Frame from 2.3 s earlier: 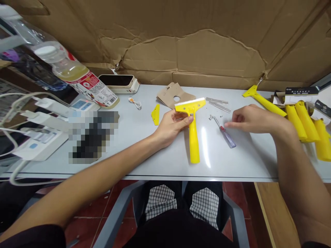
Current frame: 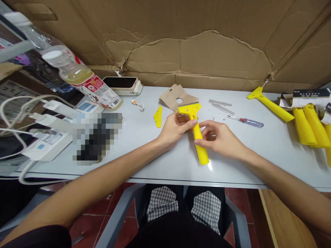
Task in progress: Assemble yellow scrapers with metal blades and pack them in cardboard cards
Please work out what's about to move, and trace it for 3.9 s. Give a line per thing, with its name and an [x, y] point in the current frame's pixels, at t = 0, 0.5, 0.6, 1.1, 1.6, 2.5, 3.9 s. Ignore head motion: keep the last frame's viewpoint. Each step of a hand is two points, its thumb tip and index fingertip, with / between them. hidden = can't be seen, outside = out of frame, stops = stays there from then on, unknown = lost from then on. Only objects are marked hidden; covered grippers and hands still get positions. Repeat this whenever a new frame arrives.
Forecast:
yellow scraper with metal blade: [197, 131] [198, 132] [200, 129] [216, 111] [217, 110] [230, 100] [222, 109]
cardboard packaging card with black printed front: [182, 99] [182, 99] [182, 99] [182, 101] [179, 96] [193, 105] [207, 133]
left hand: [200, 121]/[194, 114] [203, 126]/[189, 111] [200, 120]/[189, 110] [184, 116]/[174, 90] [173, 105]/[174, 104] [185, 109]/[181, 108] [201, 130]/[190, 127]
right hand: [194, 143]/[195, 130] [193, 144]/[192, 136] [194, 141]/[194, 134] [208, 120]/[208, 116] [209, 120]/[209, 115] [220, 109]/[223, 104] [208, 121]/[215, 109]

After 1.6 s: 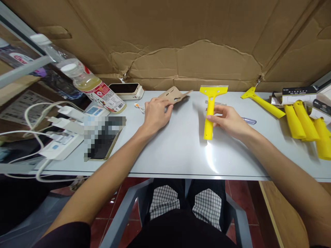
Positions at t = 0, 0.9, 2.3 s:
yellow scraper with metal blade: [210, 109] [222, 99] [215, 108]
cardboard packaging card with black printed front: [177, 98] [189, 105] [202, 130]
left hand: [172, 107]/[173, 105] [182, 109]/[179, 108] [197, 127]/[187, 126]
right hand: [203, 118]/[205, 114] [213, 108]/[216, 103] [202, 118]/[209, 108]

